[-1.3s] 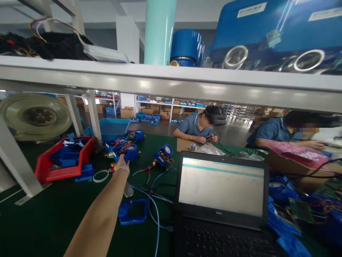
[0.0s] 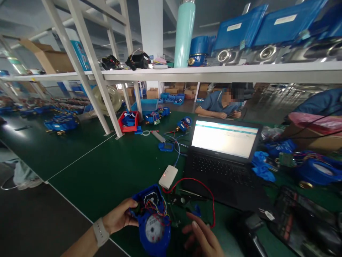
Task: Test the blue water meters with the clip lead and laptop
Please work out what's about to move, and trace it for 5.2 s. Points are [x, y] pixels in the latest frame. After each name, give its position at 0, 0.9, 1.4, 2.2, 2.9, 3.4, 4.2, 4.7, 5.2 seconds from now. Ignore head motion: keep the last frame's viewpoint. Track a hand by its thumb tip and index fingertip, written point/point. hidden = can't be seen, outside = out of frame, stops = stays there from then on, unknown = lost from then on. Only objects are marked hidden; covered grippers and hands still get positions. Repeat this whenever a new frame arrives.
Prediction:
red clip lead: [209, 191] [211, 196] [214, 191] [199, 182] [198, 181] [195, 176] stops
left hand: [139, 202]/[141, 202] [157, 200]/[155, 195] [161, 201]/[156, 195] [161, 199]/[161, 193] [161, 199]/[160, 193] [162, 203]/[161, 198] stops
right hand: [194, 221]/[187, 215] [212, 210]/[215, 214] [212, 219]/[212, 220] [174, 202]/[173, 198] [171, 201]/[169, 197] stops

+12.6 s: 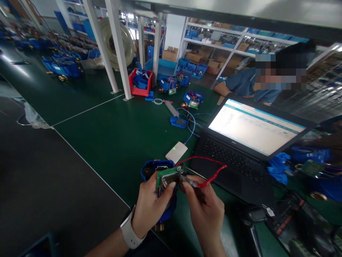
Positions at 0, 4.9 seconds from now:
left hand: [172, 181]/[173, 176] [193, 93]/[194, 96]

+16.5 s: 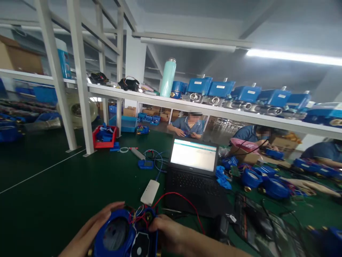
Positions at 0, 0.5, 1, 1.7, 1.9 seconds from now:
blue water meter with wired circuit board: [127, 234] [125, 252] outside outside outside
left hand: [111, 207]/[120, 205] [107, 232]/[111, 230] outside [153, 244]/[160, 254] [160, 240]/[164, 242]
right hand: [151, 230]/[147, 229] [155, 227]/[151, 215] [175, 246]/[169, 220] [196, 245]/[198, 244] [205, 245]/[200, 245]

